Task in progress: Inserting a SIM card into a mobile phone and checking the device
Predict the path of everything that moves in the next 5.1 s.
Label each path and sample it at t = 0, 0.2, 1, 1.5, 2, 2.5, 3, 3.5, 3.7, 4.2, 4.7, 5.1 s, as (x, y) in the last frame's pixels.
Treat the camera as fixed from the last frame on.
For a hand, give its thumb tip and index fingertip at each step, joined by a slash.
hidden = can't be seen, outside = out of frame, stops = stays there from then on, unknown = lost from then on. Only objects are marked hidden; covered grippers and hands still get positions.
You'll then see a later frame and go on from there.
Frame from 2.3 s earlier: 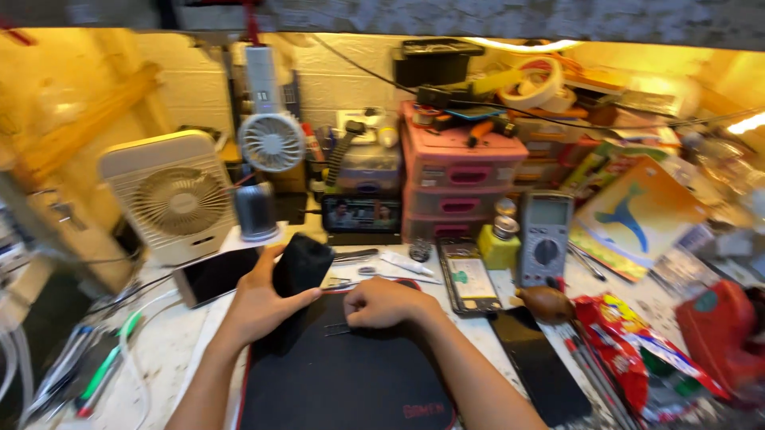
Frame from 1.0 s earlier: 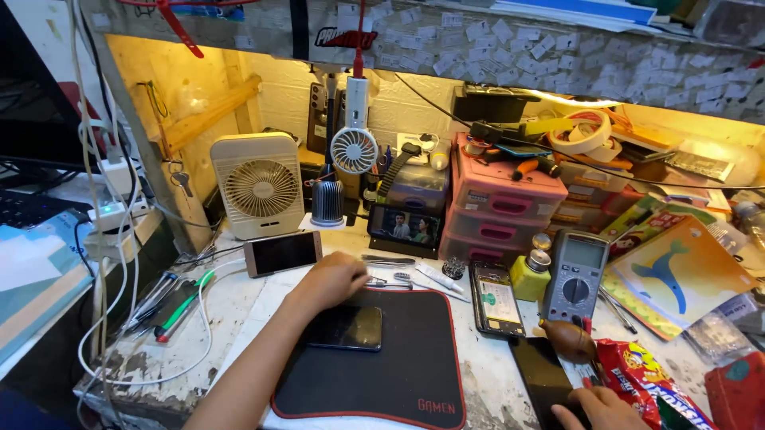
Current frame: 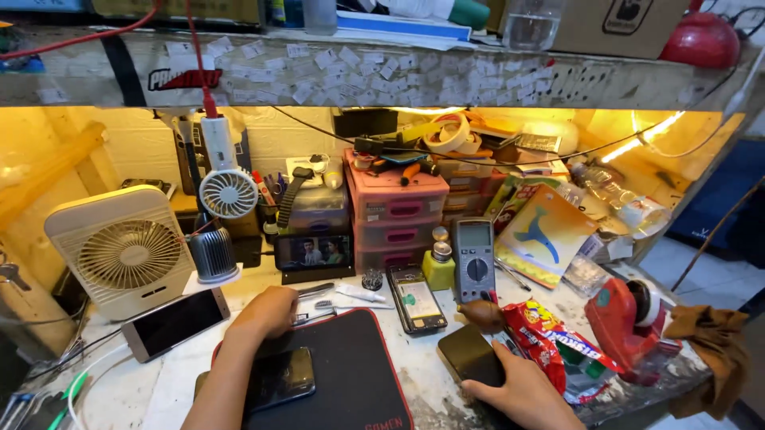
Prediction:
black smartphone: (480, 370) (445, 355) (316, 278) (383, 373) (403, 377) (391, 375) (380, 382) (346, 389) stops
disassembled phone with exposed battery and loose screen: (416, 299) (416, 299) (416, 299) (416, 299) (416, 299) (416, 299) (416, 299) (416, 299) (416, 299) (407, 301) (410, 295) (368, 295)
small SIM card tray: (299, 319) (298, 311) (293, 275) (287, 289) (281, 302) (275, 314) (272, 312) (263, 303) (270, 306) (270, 313) (267, 317) (263, 320)
left hand: (282, 315)/(290, 319) (283, 308)/(288, 307) (299, 278)/(297, 277) (299, 285)/(298, 284) (270, 274)/(271, 269) (264, 313)/(278, 313) (259, 308)/(274, 310) (256, 301)/(266, 301) (264, 305)/(270, 303) (265, 312)/(271, 310) (283, 306)/(282, 310) (354, 312)/(358, 284)
right hand: (464, 384)/(483, 349) (452, 344)/(449, 330) (364, 264)/(337, 266) (422, 411)/(423, 352) (451, 401)/(441, 348) (445, 397)/(441, 348) (442, 379)/(441, 346) (417, 330)/(429, 316) (394, 317)/(415, 294) (396, 314)/(410, 289) (405, 319)/(423, 306) (370, 333)/(390, 305)

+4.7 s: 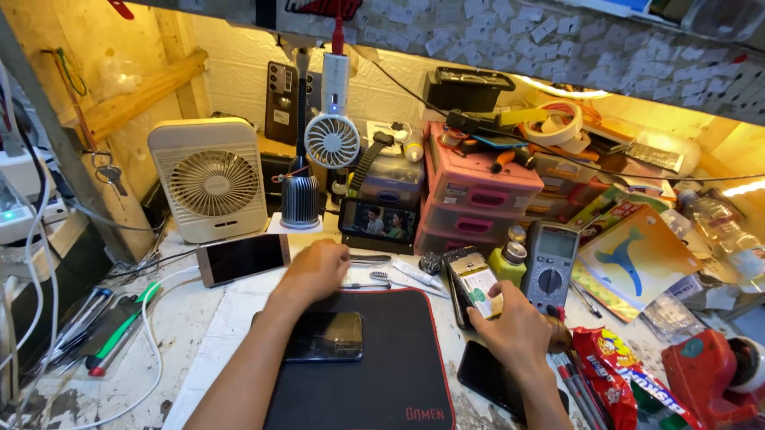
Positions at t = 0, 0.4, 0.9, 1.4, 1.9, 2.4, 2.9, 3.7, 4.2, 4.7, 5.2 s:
disassembled phone with exposed battery and loose screen: (477, 287) (436, 276) (437, 270) (429, 277) (436, 283) (440, 286) (440, 285) (444, 289) (437, 295) stops
small SIM card tray: (333, 272) (333, 274) (333, 274) (333, 274) (333, 274) (333, 274) (333, 274) (338, 275) (394, 270) (387, 278) (388, 259)
left hand: (349, 266)/(346, 269) (424, 290)/(430, 262) (426, 289)/(432, 257) (425, 286)/(423, 248) (408, 273)/(420, 255) (420, 288)/(433, 271) (421, 295)/(428, 279) (328, 272)/(331, 274) (395, 275)/(393, 275) (398, 279)/(397, 282) (394, 262)/(394, 254)
right hand: (470, 310)/(492, 302) (433, 315)/(460, 292) (431, 311)/(451, 298) (436, 309)/(443, 293) (480, 288)/(463, 286) (465, 292)/(450, 282) (475, 291)/(463, 277) (477, 292)/(467, 279) (466, 296)/(455, 286) (457, 300)/(445, 290) (464, 297)/(453, 286)

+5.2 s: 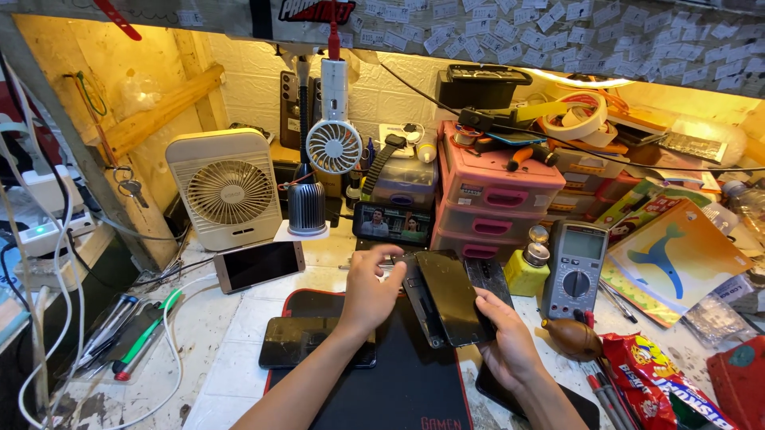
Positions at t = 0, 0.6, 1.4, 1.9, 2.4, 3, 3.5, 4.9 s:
disassembled phone with exposed battery and loose screen: (446, 299) (448, 301) (449, 306) (456, 301) (452, 306) (447, 306) (446, 301) (462, 291)
left hand: (403, 266)/(403, 257) (421, 287)/(433, 280) (419, 286)/(428, 280) (421, 289)/(433, 279) (427, 296)/(439, 279) (432, 299)/(437, 281) (427, 288)/(435, 278) (430, 287)/(429, 273)
right hand: (478, 301)/(466, 289) (476, 301)/(461, 289) (514, 290)/(497, 278) (492, 299)/(479, 285) (481, 303)/(462, 290) (476, 302)/(469, 281) (476, 305)/(466, 282) (452, 322)/(469, 283)

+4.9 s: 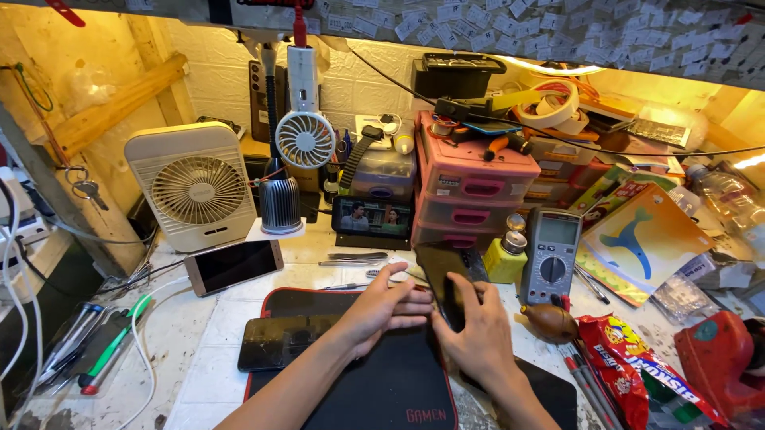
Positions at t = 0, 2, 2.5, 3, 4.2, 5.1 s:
cracked smartphone with blue edges: (292, 342) (292, 342) (292, 342) (292, 342) (282, 356) (399, 225)
black smartphone: (535, 388) (535, 388) (507, 375) (508, 376) (523, 359) (523, 359)
disassembled phone with exposed battery and loose screen: (443, 282) (481, 276) stops
left hand: (412, 280)/(410, 266) (356, 228)/(373, 226) (339, 244)/(337, 250) (343, 248)/(340, 254) (329, 239)/(325, 244) (383, 247)/(381, 232)

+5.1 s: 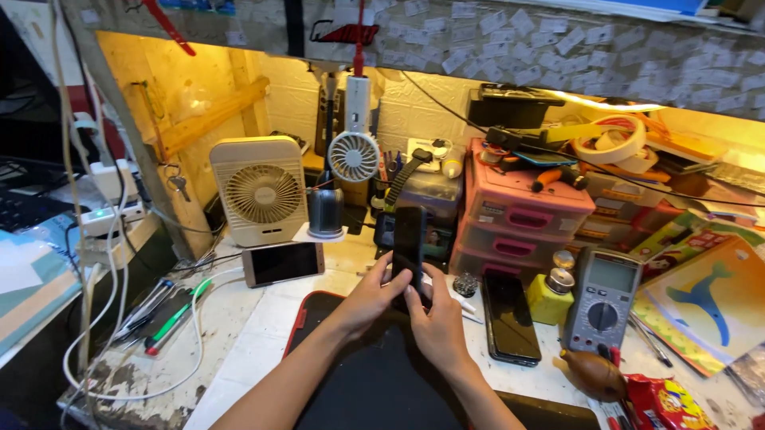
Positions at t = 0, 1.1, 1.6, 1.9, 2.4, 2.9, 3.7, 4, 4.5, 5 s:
cracked smartphone with blue edges: (408, 248) (380, 255) (383, 236) (379, 243) (391, 264) (391, 265) (395, 268) stops
left hand: (407, 269)/(409, 255) (382, 248)/(376, 250) (371, 236)/(374, 253) (367, 239)/(372, 255) (398, 254)/(393, 248) (395, 252)/(396, 250) (398, 255)/(402, 254) (398, 255)/(405, 256) (403, 260)/(407, 258) (410, 268)/(406, 258)
right hand: (409, 288)/(416, 268) (401, 297)/(389, 274) unknown

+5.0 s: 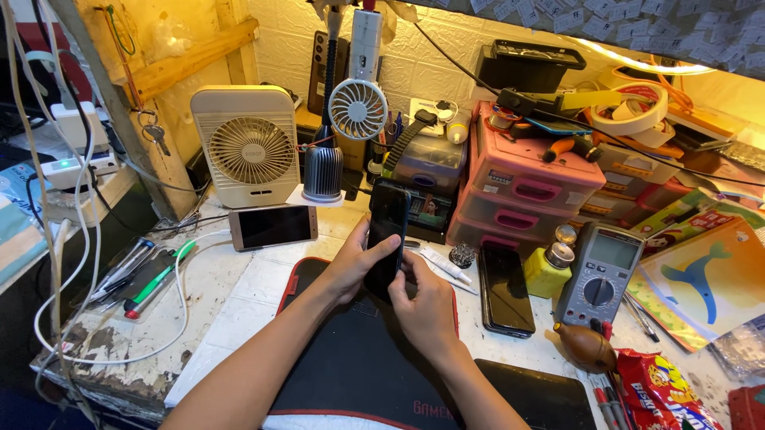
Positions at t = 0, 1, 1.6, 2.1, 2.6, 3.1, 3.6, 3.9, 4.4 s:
cracked smartphone with blue edges: (386, 236) (371, 233) (385, 233) (389, 234) (393, 236) (399, 238) (404, 246) (415, 257) (415, 260)
left hand: (395, 238)/(392, 227) (376, 218)/(377, 225) (388, 291)/(376, 211) (396, 288)/(377, 204) (403, 287)/(380, 211) (409, 305)/(388, 219) (408, 312)/(400, 222) (412, 318)/(409, 224) (418, 303)/(406, 240)
right hand: (397, 277)/(397, 252) (391, 290)/(379, 257) (399, 285)/(394, 262) (397, 284)/(396, 262) (406, 279)/(403, 270) (414, 273)/(411, 283) (418, 266)/(423, 249) (438, 270)/(448, 231) (452, 253)/(443, 244)

